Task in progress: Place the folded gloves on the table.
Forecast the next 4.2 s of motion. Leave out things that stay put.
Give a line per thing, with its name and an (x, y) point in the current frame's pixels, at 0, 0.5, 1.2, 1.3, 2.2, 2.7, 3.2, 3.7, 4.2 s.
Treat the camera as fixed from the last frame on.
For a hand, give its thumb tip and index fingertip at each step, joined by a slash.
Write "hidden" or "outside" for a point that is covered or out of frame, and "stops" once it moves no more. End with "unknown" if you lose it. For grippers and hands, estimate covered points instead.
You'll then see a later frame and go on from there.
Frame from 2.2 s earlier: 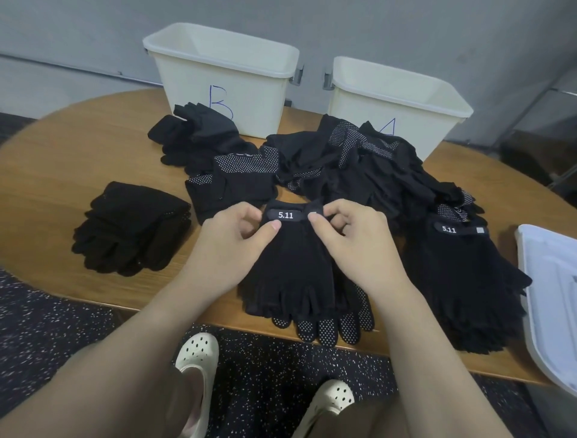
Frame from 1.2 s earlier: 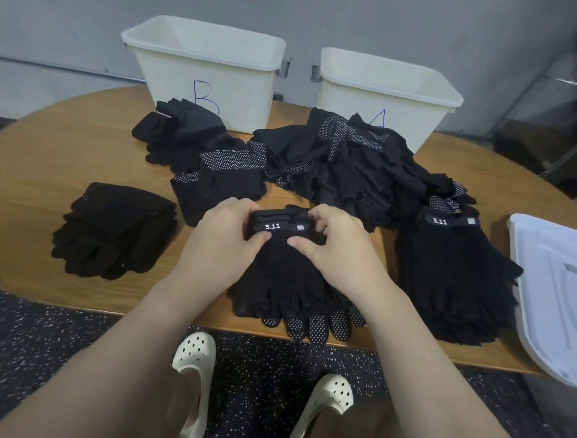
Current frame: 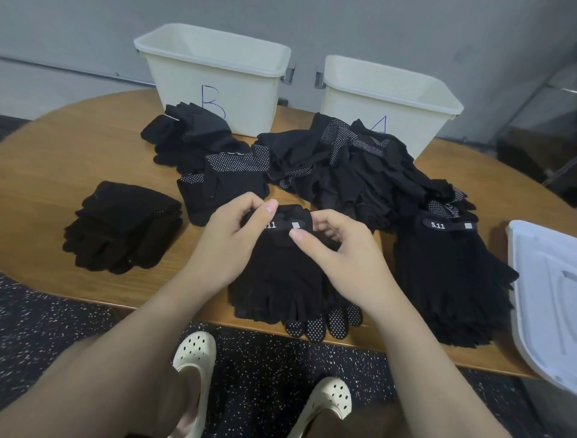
pair of black 5.11 fingerless gloves: (279, 265) (282, 260) (353, 228) (404, 228) (463, 255) (457, 258) (469, 253) stops
left hand: (273, 204)/(265, 230) (279, 201)/(280, 210) (335, 238)/(339, 247) (369, 232)/(360, 259) (436, 272)/(433, 294) (435, 276)/(433, 301) (424, 286)/(427, 304) (313, 250)/(317, 242) (264, 251)/(257, 211)
right hand: (293, 232)/(297, 223) (294, 213)/(309, 241) (387, 177)/(380, 193) (434, 173)/(421, 183) (485, 207)/(475, 220) (470, 222)/(486, 201) (412, 263)/(427, 220) (407, 258)/(423, 216) (354, 179)/(362, 169)

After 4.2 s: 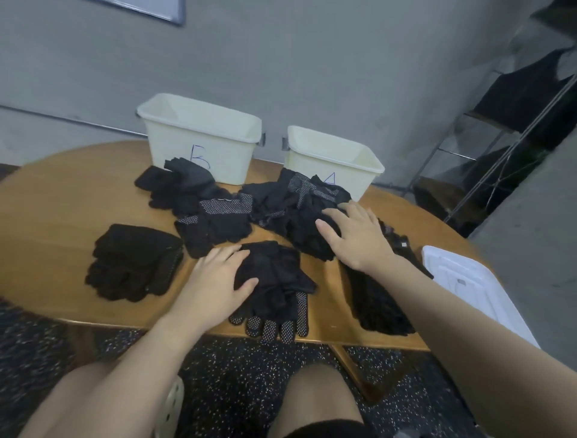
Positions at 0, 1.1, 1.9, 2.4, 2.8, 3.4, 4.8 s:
black 5.11 fingerless glove: (191, 174) (200, 153) (290, 242) (284, 246) (269, 233) (281, 231) (245, 272)
left hand: (257, 275)/(247, 244) (249, 270)/(259, 231) (263, 227)/(272, 225) (269, 236)/(269, 230) (251, 226)/(253, 219) (273, 247)/(275, 216) (227, 252)/(219, 266)
right hand: (320, 219)/(323, 211) (205, 150)/(205, 164) (311, 227)/(301, 236) (314, 221)/(289, 225) (295, 234)/(296, 242) (293, 220)/(292, 206) (261, 249)/(266, 256)

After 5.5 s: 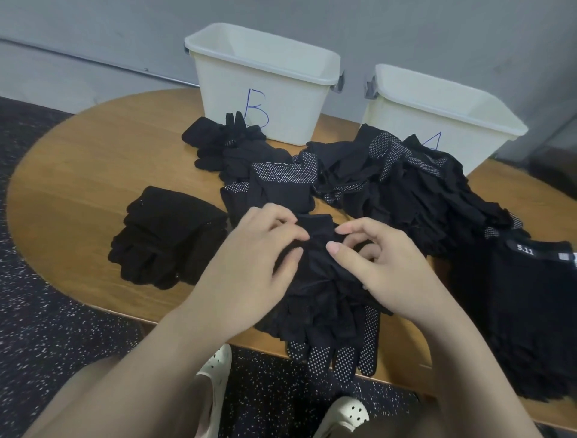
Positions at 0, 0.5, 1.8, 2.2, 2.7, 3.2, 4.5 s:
black 5.11 fingerless glove: (314, 273) (329, 281) (310, 280) stops
black 5.11 fingerless glove: (338, 158) (338, 158) (358, 81) (345, 106) (326, 174) (318, 202) (308, 265)
left hand: (298, 249)/(304, 235) (319, 285)/(324, 227) (303, 219)/(312, 213) (293, 198)/(283, 171) (269, 188)/(278, 209) (293, 182)/(303, 201) (283, 200)/(300, 215)
right hand: (331, 245)/(335, 233) (352, 273)/(342, 256) (380, 65)/(367, 72) (392, 72)/(361, 75) (399, 177)/(385, 173) (325, 229)/(339, 185) (329, 225)/(347, 266)

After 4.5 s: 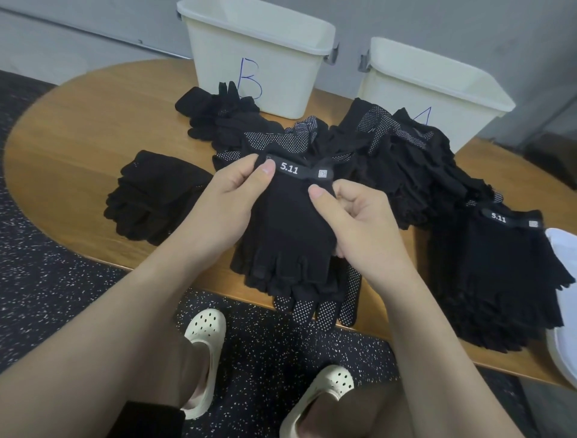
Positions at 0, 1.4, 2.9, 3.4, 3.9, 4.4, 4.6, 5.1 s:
black 5.11 fingerless glove: (290, 221) (281, 218) (291, 237) (292, 239) stops
left hand: (269, 161)/(286, 178) (263, 159)/(276, 160) (273, 185)/(266, 187) (284, 188)/(273, 180) (283, 194)/(274, 186) (279, 204)/(271, 196) (277, 205)/(272, 196) (296, 206)/(276, 177)
right hand: (311, 185)/(326, 223) (334, 198)/(327, 220) (316, 193)/(323, 207) (309, 213)/(325, 220) (306, 193)/(327, 212) (296, 209)/(302, 199) (294, 209)/(305, 208) (296, 213)/(302, 204)

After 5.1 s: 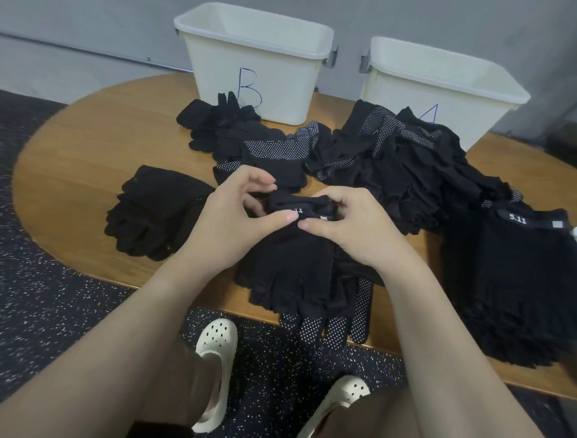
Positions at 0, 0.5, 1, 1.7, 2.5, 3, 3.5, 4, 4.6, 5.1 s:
black 5.11 fingerless glove: (293, 253) (291, 253) (299, 239) (464, 248) outside (568, 267) (531, 257) stops
left hand: (296, 215)/(275, 186) (282, 196)/(281, 196) (298, 214)/(290, 186) (427, 244)/(437, 233) (525, 270)/(491, 301) (505, 268)/(476, 294) (498, 272)/(474, 298) (495, 296)/(479, 315) (339, 248)/(356, 253) (315, 236)/(323, 207)
right hand: (298, 222)/(303, 213) (294, 220)/(302, 214) (321, 190)/(314, 187) (488, 213)/(471, 197) (576, 210)/(555, 215) (566, 216)/(574, 213) (529, 223)/(525, 196) (486, 247)/(499, 202) (490, 243)/(503, 197) (376, 178)/(381, 154)

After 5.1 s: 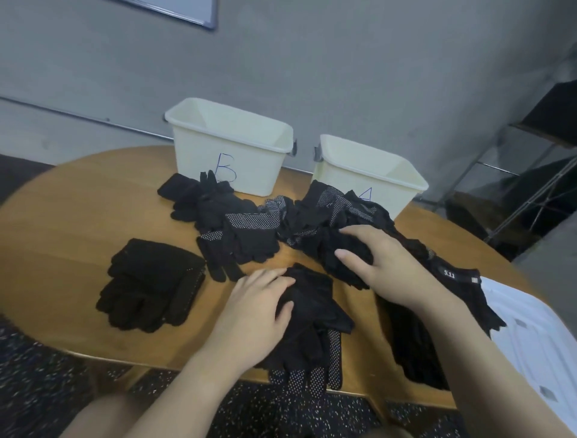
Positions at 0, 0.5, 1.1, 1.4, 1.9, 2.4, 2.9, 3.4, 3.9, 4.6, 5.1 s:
black full-finger glove: (221, 206) (221, 206) (217, 207) (237, 198) (287, 154) (363, 275) (345, 297) (364, 330) stops
black satin fingerless glove: (307, 316) (307, 316) (307, 316) (307, 316) (307, 316) (284, 318) (271, 322) (283, 312) (292, 320) (277, 314) (304, 312)
left hand: (294, 297)/(298, 272) (285, 288)/(285, 262) (275, 286)/(277, 264) (277, 283)/(278, 259) (274, 290)/(270, 265) (273, 298)/(260, 292) (254, 296)/(259, 293) (288, 279)/(295, 277) (296, 293)/(302, 271) (272, 286)/(274, 272) (302, 284)/(300, 273)
right hand: (338, 250)/(339, 230) (229, 214)/(232, 206) (231, 205)/(230, 200) (242, 181)/(248, 188) (308, 113)/(311, 127) (385, 225)/(378, 228) (353, 263)/(355, 248) (322, 282)/(317, 270) (330, 276)/(324, 274) (298, 299)/(312, 293) (319, 291)/(330, 289)

